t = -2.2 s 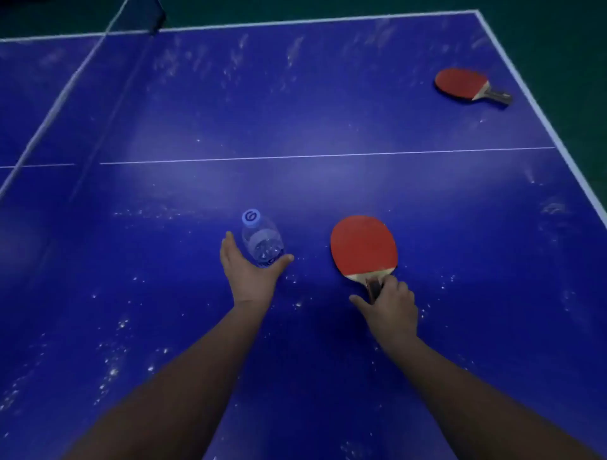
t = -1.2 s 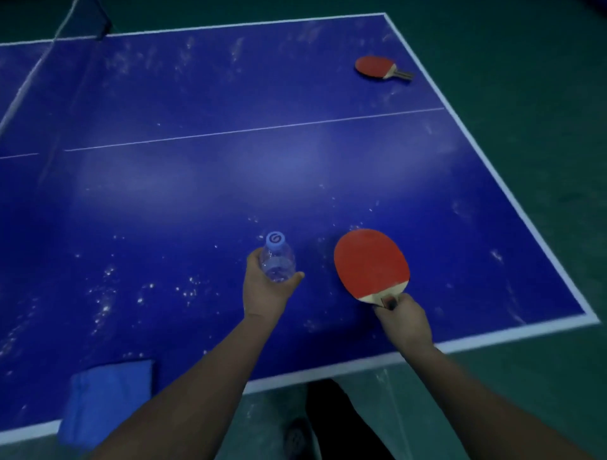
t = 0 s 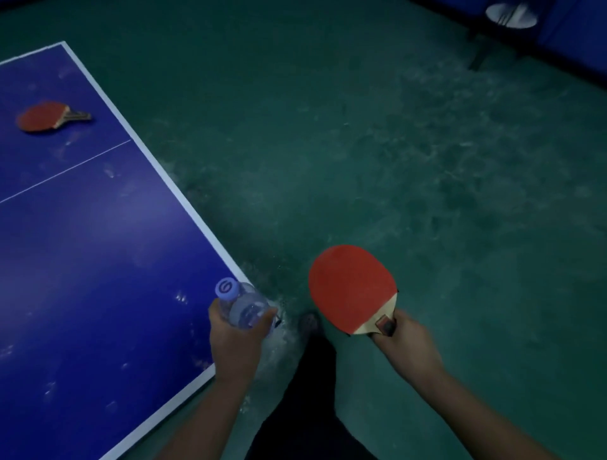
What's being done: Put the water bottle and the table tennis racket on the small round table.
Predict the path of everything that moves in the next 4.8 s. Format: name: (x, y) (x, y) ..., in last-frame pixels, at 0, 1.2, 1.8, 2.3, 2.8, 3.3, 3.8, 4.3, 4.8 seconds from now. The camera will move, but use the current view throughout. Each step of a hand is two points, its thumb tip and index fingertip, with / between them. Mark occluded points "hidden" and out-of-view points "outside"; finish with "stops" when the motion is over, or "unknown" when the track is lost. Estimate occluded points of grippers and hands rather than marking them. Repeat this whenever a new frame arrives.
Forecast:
clear water bottle with blue cap: (243, 304) (119, 92) (35, 96) (23, 107) (38, 75) (169, 15) outside outside outside
red table tennis racket: (356, 291) (163, 73) (45, 89) (30, 101) (68, 68) (216, 11) outside outside outside
red table tennis racket: (50, 117) (50, 117) (50, 117) (61, 107) (72, 97) (203, 31) (335, 3) outside outside
left hand: (274, 312)/(238, 294) (147, 101)/(113, 97) (67, 101)/(34, 103) (58, 112)/(24, 115) (72, 84)/(38, 83) (190, 36)/(172, 25) (315, 2)/outside outside outside
right hand: (373, 330)/(388, 331) (198, 94)/(200, 85) (79, 108)/(87, 102) (70, 124)/(79, 117) (107, 92)/(110, 87) (232, 46)/(238, 40) (348, 29)/(356, 29) (403, 7)/(410, 8) outside

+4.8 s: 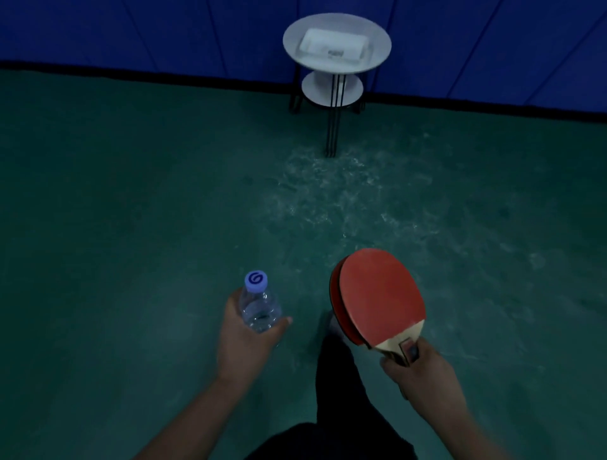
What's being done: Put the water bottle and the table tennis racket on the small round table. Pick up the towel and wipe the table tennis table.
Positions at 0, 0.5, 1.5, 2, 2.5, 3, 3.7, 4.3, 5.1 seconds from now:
clear water bottle with blue cap: (259, 303) (303, 117) outside outside outside outside outside hidden hidden
red table tennis racket: (383, 302) (384, 103) outside outside (347, 2) (345, 8) outside hidden hidden
red table tennis racket: (341, 306) (352, 133) (353, 6) (343, 0) (337, 12) (335, 17) outside hidden hidden
left hand: (287, 323)/(259, 296) (322, 146)/(295, 137) outside outside (332, 8)/(320, 2) (332, 9)/(318, 5) (323, 21)/(310, 25) (358, 83)/(348, 93) (592, 234)/outside
right hand: (383, 362)/(400, 361) (390, 160)/(403, 155) (374, 24)/(381, 20) (361, 15)/(366, 13) (351, 26)/(356, 24) (349, 30)/(356, 30) (340, 20)/(340, 19) (352, 66)/(338, 70) (508, 217)/(522, 226)

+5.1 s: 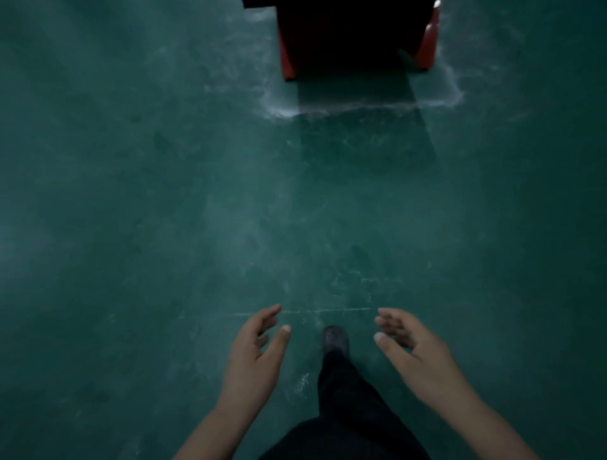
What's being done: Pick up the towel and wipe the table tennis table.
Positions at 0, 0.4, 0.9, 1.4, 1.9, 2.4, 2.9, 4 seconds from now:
left hand: (287, 329)/(283, 309) (207, 164)/(200, 153) (150, 71)/(147, 59) outside outside outside outside outside
right hand: (376, 340)/(376, 316) (288, 165)/(283, 149) (206, 60)/(204, 52) outside outside outside outside outside

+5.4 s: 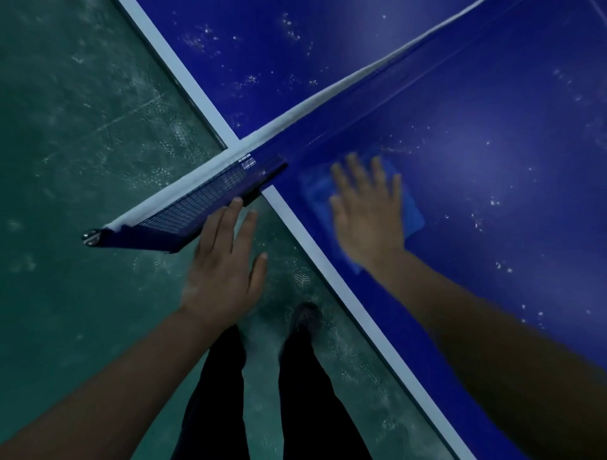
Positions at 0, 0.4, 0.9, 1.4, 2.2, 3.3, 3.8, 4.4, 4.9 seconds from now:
folded blue towel: (362, 207) (387, 195) (435, 152) (453, 184) (434, 251) (504, 343) (500, 406) (489, 391) (505, 318)
left hand: (260, 249)/(245, 210) (259, 246)/(244, 209) (263, 243)/(248, 210) (266, 237)/(262, 210) (354, 227)/(358, 196) stops
right hand: (336, 196)/(340, 166) (361, 179)/(364, 153) (421, 126)/(436, 106) (439, 159)/(455, 137) (416, 248)/(417, 221) (504, 313)/(523, 299) (515, 377)/(536, 374) (503, 364)/(527, 366) (519, 289)/(544, 290)

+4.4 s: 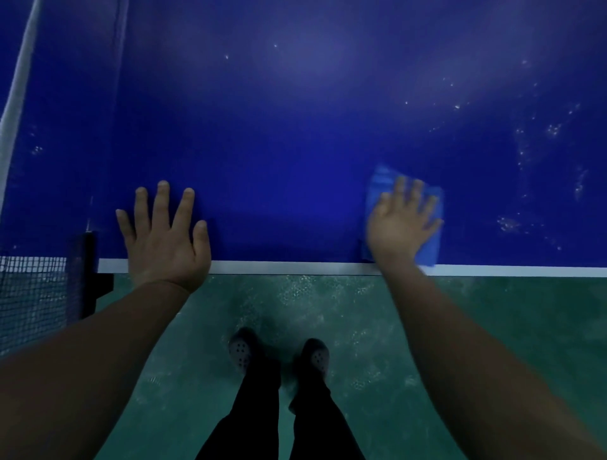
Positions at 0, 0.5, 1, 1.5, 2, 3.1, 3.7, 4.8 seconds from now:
folded blue towel: (404, 216) (367, 161) (275, 104) (227, 6) (281, 18) (290, 54) (251, 15) outside
left hand: (198, 221)/(182, 190) (197, 220)/(183, 190) (192, 217)/(180, 194) (195, 207)/(171, 185) (193, 210)/(171, 186) (193, 69)/(173, 51) (192, 78)/(175, 58) (193, 84)/(179, 63)
right hand: (387, 194)/(403, 178) (348, 137)/(366, 121) (242, 95)/(244, 72) outside (252, 6)/outside (268, 58)/(258, 39) (227, 16)/(214, 2) outside

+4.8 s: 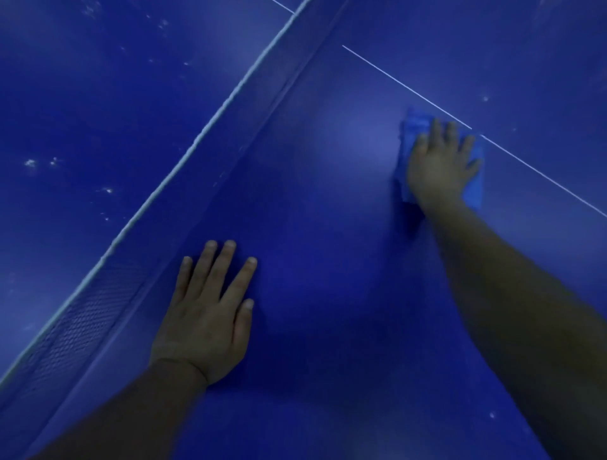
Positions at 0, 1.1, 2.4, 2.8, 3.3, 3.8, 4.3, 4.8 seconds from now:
folded blue towel: (441, 161) (356, 185) (451, 148) (533, 188) (507, 223) (481, 250) (470, 207) (481, 219)
left hand: (246, 297)/(246, 258) (283, 228)/(277, 187) (283, 233)/(281, 202) (293, 230)/(281, 194) (333, 266)/(313, 216) stops
right hand: (424, 137)/(437, 122) (323, 177)/(319, 152) (436, 121)/(453, 107) (524, 162)/(541, 152) (485, 209)/(485, 183) (450, 255)/(441, 224) (449, 202)/(442, 175) (457, 221)/(450, 192)

